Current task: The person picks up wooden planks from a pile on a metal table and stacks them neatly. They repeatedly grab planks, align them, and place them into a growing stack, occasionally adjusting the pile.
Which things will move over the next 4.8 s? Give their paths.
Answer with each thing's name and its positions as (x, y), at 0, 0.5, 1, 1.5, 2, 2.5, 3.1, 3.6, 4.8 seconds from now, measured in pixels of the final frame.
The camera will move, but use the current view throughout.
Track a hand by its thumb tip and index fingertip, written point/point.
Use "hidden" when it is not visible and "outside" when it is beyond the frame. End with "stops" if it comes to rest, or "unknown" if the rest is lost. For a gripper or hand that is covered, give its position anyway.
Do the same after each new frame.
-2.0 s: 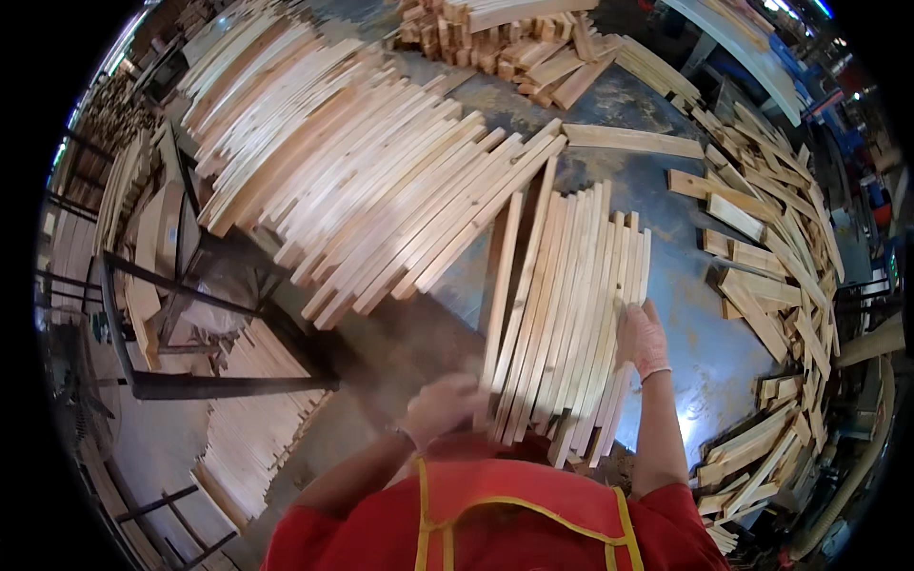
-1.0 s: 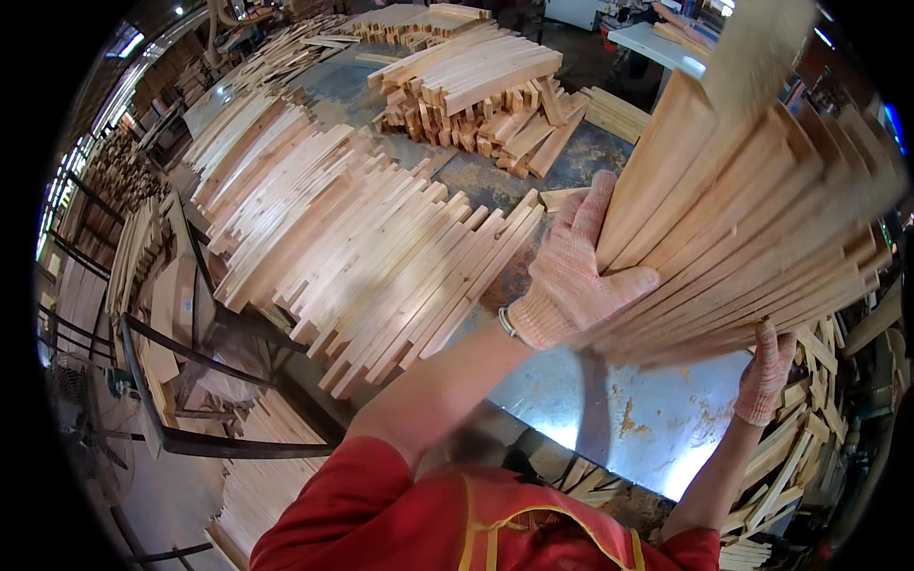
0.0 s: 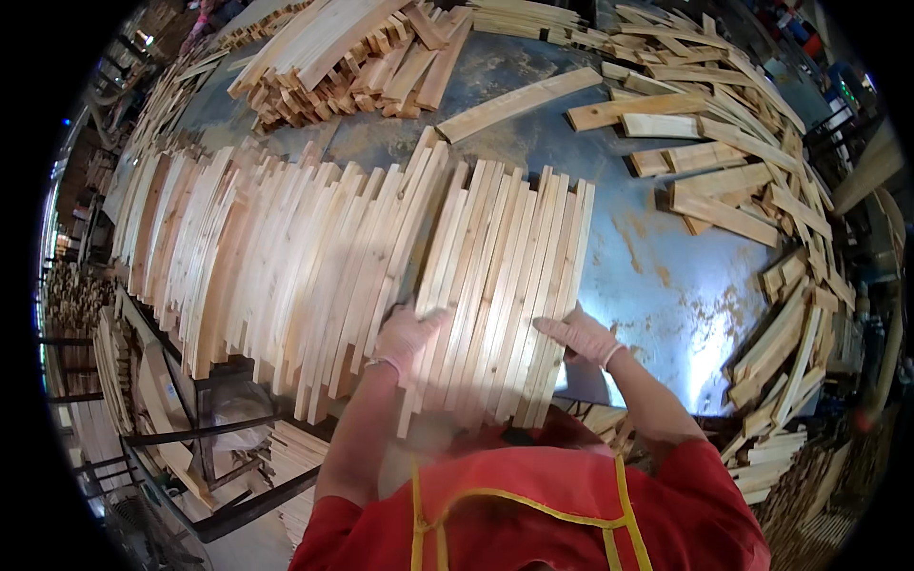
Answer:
bundle of pale wooden planks: (500, 293) (479, 198) (321, 13) (308, 23) stops
single pale wooden plank: (518, 103) (518, 103) (518, 103) (521, 110) (525, 61) (402, 286) (413, 297) hidden hidden
knotty tan wooden plank: hidden hidden hidden hidden hidden hidden hidden (333, 276) (271, 269)
left hand: (440, 315)/(414, 307) (418, 268)/(383, 236) (293, 31)/(286, 33) (329, 201)/(318, 166) (397, 302)/(375, 276) (323, 410)/(300, 404) (319, 388)/(345, 375) (282, 391)/(268, 356) (396, 281)/(372, 260)
right hand: (539, 327)/(561, 302) (544, 260)/(542, 242) outside (517, 139)/(501, 119) (514, 65)/(511, 48) (421, 274)/(429, 281) (432, 301)/(438, 299) (301, 257)/(321, 243) (412, 119)/(424, 119)

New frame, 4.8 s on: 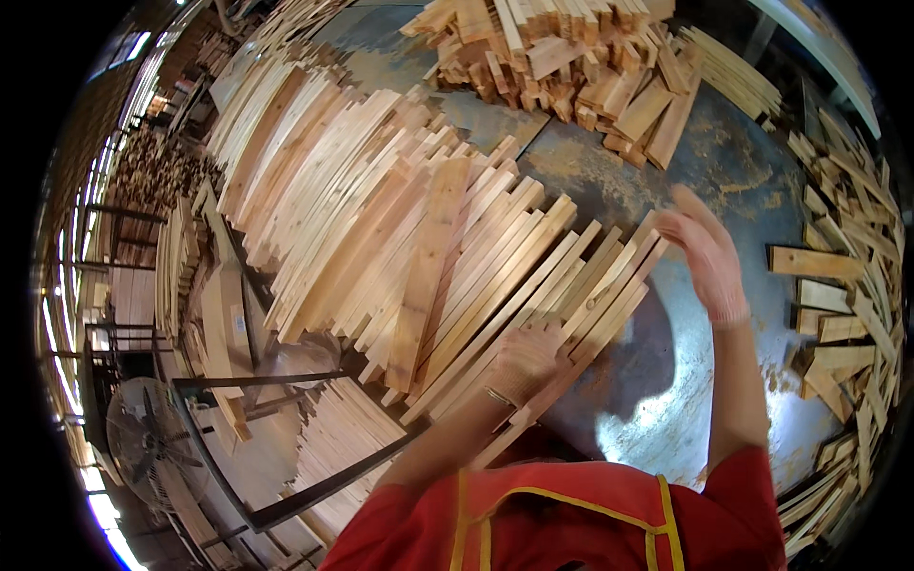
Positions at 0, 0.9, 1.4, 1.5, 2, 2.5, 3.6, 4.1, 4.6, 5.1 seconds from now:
pair of tan wooden planks: hidden (832, 403) (832, 403) (832, 403) (817, 406) (711, 395) (584, 350) (593, 303) (574, 336) (574, 336)
small bunch of wooden planks: hidden (841, 345) (841, 345) (841, 345) (841, 345) (841, 345) (841, 345) (841, 345) (841, 345) (781, 396)
left hand: (569, 350)/(551, 314) (393, 275)/(384, 245) (458, 303)/(444, 276) (524, 343)/(524, 317) (658, 421)/(680, 381) (668, 419)/(675, 387) (564, 422)/(566, 385) (600, 368)/(613, 328) (836, 324)/(828, 284) (771, 380)/(760, 393)
right hand: (685, 218)/(675, 200) (539, 351)/(565, 336) (772, 413)/(761, 415) (803, 417)/(792, 411) (820, 397)/(814, 390) (712, 425)/(713, 415) (743, 419)/(743, 412) (832, 393)/(829, 389) (839, 371)/(834, 371) (770, 431)/(754, 410)

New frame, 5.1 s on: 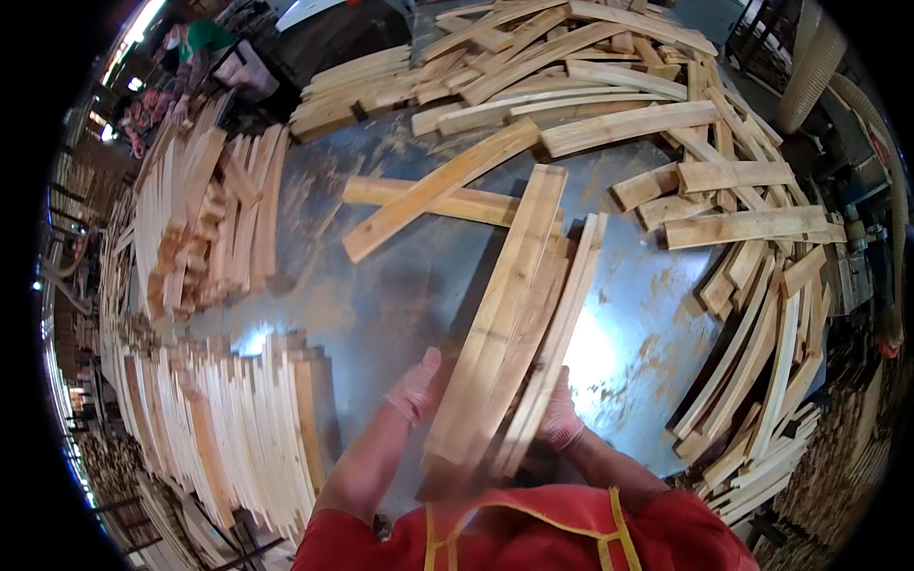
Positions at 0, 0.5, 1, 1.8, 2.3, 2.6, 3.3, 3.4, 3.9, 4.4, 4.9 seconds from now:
small bunch of wooden planks: (511, 335) (437, 431) (375, 444) (365, 430) (345, 428) (341, 442) (341, 442) (341, 442) hidden hidden hidden
orange-toned wooden plank: (441, 188) (441, 188) (441, 188) (441, 188) (441, 188) (395, 221) (429, 352) (417, 381) (357, 428) (355, 449) hidden
yellowish wooden plank: (457, 203) (457, 203) (457, 203) (457, 203) (457, 203) (457, 203) (494, 313) (469, 323) (469, 318) (439, 374) (328, 358)
light brown wooden plank: hidden hidden hidden hidden hidden hidden (617, 402) (617, 402) (617, 402) (627, 405) (440, 403)
left hand: (443, 352)/(487, 352) (414, 503)/(412, 447) (385, 509)/(353, 463) (363, 465)/(349, 447) (367, 473)/(323, 448) (421, 495)/(380, 477) (387, 496)/(375, 473) (382, 495)/(371, 474) (386, 484)/(350, 460) (455, 483)/(413, 448) (315, 510)/(309, 466)
right hand: (566, 360)/(516, 362) (482, 451)/(440, 447) (394, 463)/(408, 452) (362, 472)/(390, 424) (370, 460)/(367, 435) (392, 253)/(387, 199) (416, 371)/(436, 314) (389, 402)/(421, 368) (440, 397)/(460, 367) (614, 411)/(655, 381) (438, 412)/(446, 380)

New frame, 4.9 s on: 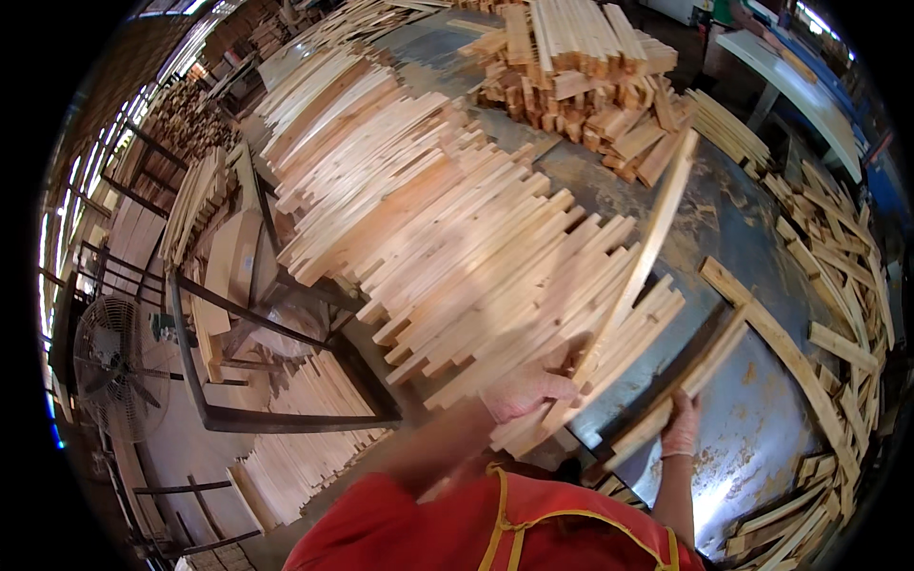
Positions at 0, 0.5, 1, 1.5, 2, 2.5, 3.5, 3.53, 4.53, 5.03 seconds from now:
yellowish wooden plank: (633, 278) (392, 204) hidden hidden hidden hidden hidden hidden hidden hidden
light brown wooden plank: (685, 388) (652, 361) hidden hidden hidden hidden hidden hidden hidden hidden
wide bundle of pale wooden planks: hidden (546, 331) (560, 336) (609, 360) (609, 376) (753, 277) (580, 354) (580, 354) (572, 356) (572, 351)
left hand: (576, 384)/(590, 340) (356, 258)/(353, 229) (375, 348)/(386, 348) (522, 379)/(507, 363) (576, 340)/(563, 319) (674, 284)/(632, 162) (499, 311)/(496, 309) (503, 309)/(496, 307) (489, 427)/(489, 433) (482, 414)/(496, 410)
right hand: (677, 393)/(687, 377) (629, 375)/(660, 364) (614, 376)/(636, 366) (671, 357)/(685, 346) (667, 378)/(674, 372) (802, 372)/(815, 345) (654, 410)/(656, 408) (656, 404)/(656, 406) (629, 411)/(639, 393) (600, 378)/(624, 356)

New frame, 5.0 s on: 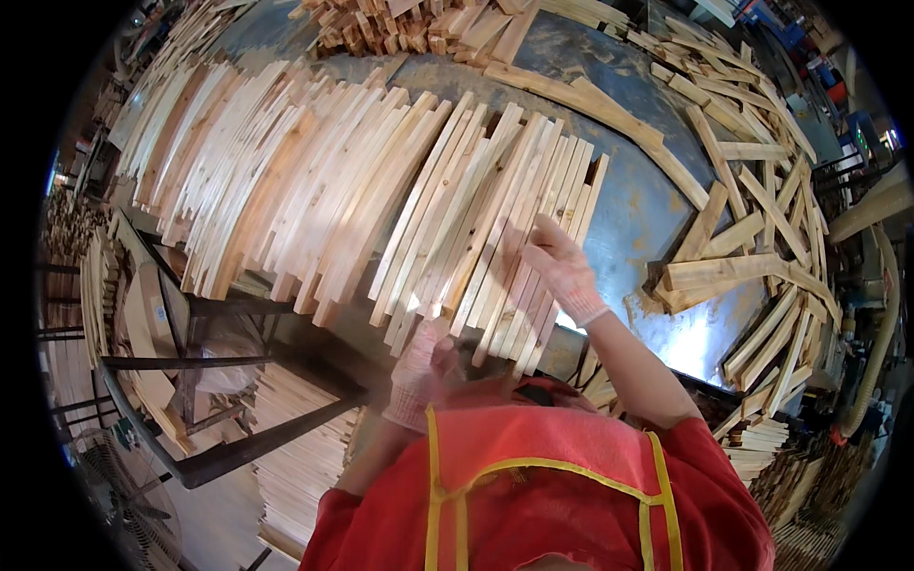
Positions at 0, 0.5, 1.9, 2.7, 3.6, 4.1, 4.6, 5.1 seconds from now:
wide bundle of pale wooden planks: (488, 228) (484, 234) (488, 230) (486, 222) (506, 230) (506, 158) outside outside
smooth tan wooden plank: (483, 228) (503, 192) (404, 221) hidden hidden hidden hidden hidden
left hand: (429, 328)/(442, 322) (409, 323)/(426, 319) (367, 316)/(345, 297) (502, 343)/(486, 308) (440, 230)/(421, 239) (457, 148)/(420, 138) outside outside
right hand: (528, 245)/(543, 219) (489, 231)/(519, 210) (572, 260)/(573, 247) (570, 231)/(573, 213) (561, 257)/(570, 258) (555, 239)/(549, 232) outside outside

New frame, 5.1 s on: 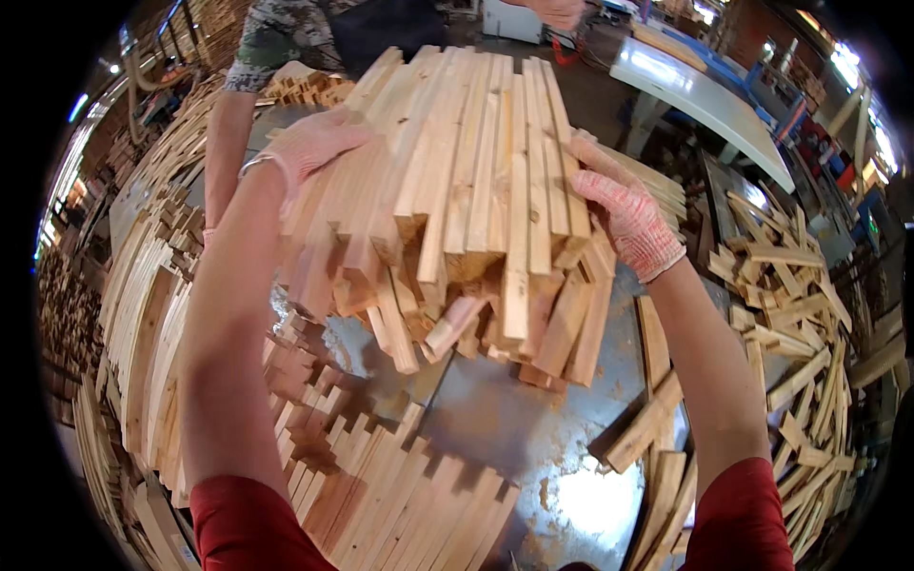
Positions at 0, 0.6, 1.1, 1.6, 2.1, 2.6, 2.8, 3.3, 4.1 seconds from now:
wide bundle of pale wooden planks: (450, 178) (401, 149) (401, 149) (401, 149) (401, 149) (401, 149) (401, 149) hidden hidden
narrow bundle of wooden planks: hidden hidden (269, 523) (275, 488) (326, 519) (316, 478) (288, 397) (386, 234) (445, 153)
left hand: (363, 138)/(364, 127) outside/(466, 544) outside/(343, 548) (230, 516)/(231, 513) (290, 552)/(285, 534) (280, 553)/(246, 498) (206, 497)/(189, 433) (155, 295)/(183, 276) outside/(417, 569)
right hand: (582, 175)/(572, 149) (620, 511)/(636, 477) (628, 504)/(629, 472) (330, 566)/(338, 546) (357, 546)/(377, 524) (327, 558)/(344, 536) (259, 497)/(287, 456) (215, 255)/(256, 232) (646, 541)/(662, 526)

